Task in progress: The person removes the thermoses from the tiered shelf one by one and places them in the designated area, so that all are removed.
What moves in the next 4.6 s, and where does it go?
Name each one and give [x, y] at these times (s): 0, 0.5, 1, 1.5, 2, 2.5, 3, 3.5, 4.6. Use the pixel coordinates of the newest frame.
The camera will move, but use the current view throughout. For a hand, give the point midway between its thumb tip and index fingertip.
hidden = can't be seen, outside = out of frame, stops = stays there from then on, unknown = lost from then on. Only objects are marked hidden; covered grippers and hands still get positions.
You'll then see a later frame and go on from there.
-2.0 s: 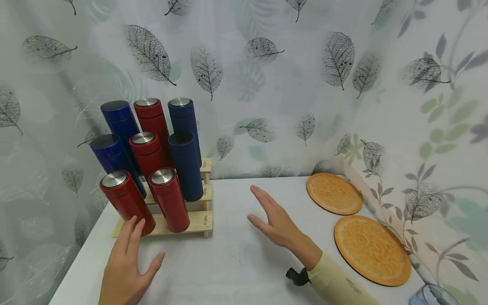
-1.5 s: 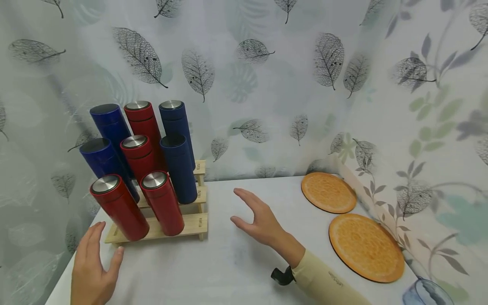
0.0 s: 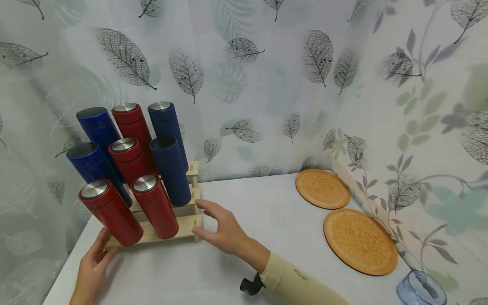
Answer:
right hand: [195, 217] [190, 219] [184, 221] [177, 220] [168, 215] [164, 211] [160, 209] [160, 208] [169, 210]

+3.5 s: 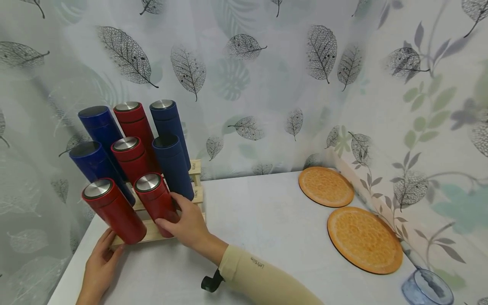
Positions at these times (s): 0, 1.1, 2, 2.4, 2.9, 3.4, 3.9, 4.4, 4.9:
red thermos with steel top: [159, 205] [167, 207] [189, 201] [196, 199] [206, 193] [211, 188] [218, 182] [226, 174] [224, 171]
right hand: [162, 206] [172, 209] [193, 202] [200, 200] [210, 195] [215, 190] [221, 183] [229, 174] [228, 171]

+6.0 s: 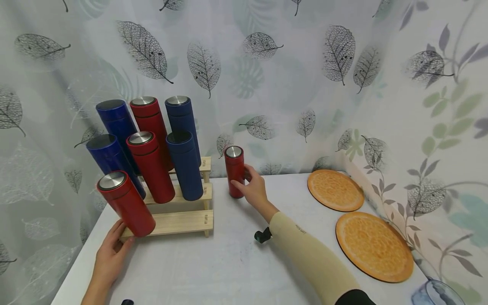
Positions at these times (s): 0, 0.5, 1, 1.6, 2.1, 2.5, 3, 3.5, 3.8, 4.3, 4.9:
right hand: [238, 172] [240, 171] [240, 172] [247, 169] [239, 169] [227, 170] [215, 170] [205, 170] [201, 170] [194, 170] [191, 169]

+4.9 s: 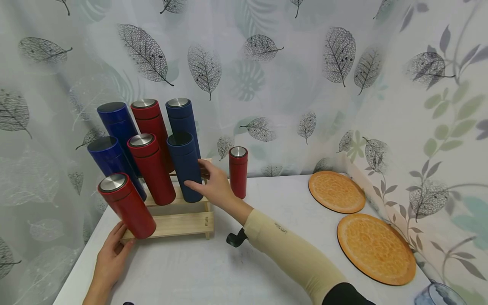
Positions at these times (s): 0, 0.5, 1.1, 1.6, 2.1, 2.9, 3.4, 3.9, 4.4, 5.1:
navy thermos with black top: [186, 167] [185, 168] [193, 166] [202, 167] [214, 168] [231, 170] [242, 169] [254, 167] [261, 167] [266, 166]
right hand: [192, 171] [192, 172] [198, 170] [207, 171] [219, 174] [235, 175] [247, 173] [258, 171] [264, 171] [269, 169]

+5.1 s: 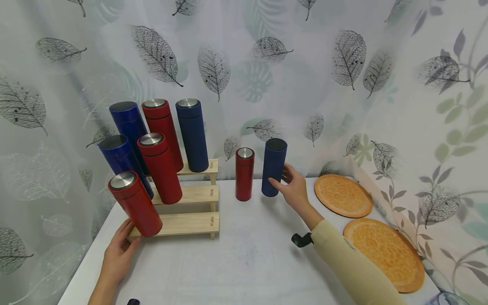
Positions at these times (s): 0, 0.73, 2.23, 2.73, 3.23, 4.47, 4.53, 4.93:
right hand: [276, 170] [276, 172] [277, 177] [287, 170] [286, 164] [243, 183] [240, 185] [218, 190]

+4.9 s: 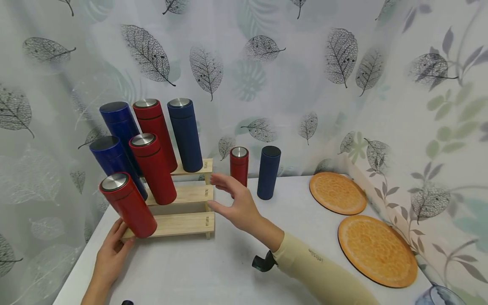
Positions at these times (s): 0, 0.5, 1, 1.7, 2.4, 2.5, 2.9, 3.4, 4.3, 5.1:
right hand: [212, 190] [189, 196] [171, 200] [158, 206] [147, 207] [145, 208] [137, 209] [136, 208] [138, 209] [146, 211]

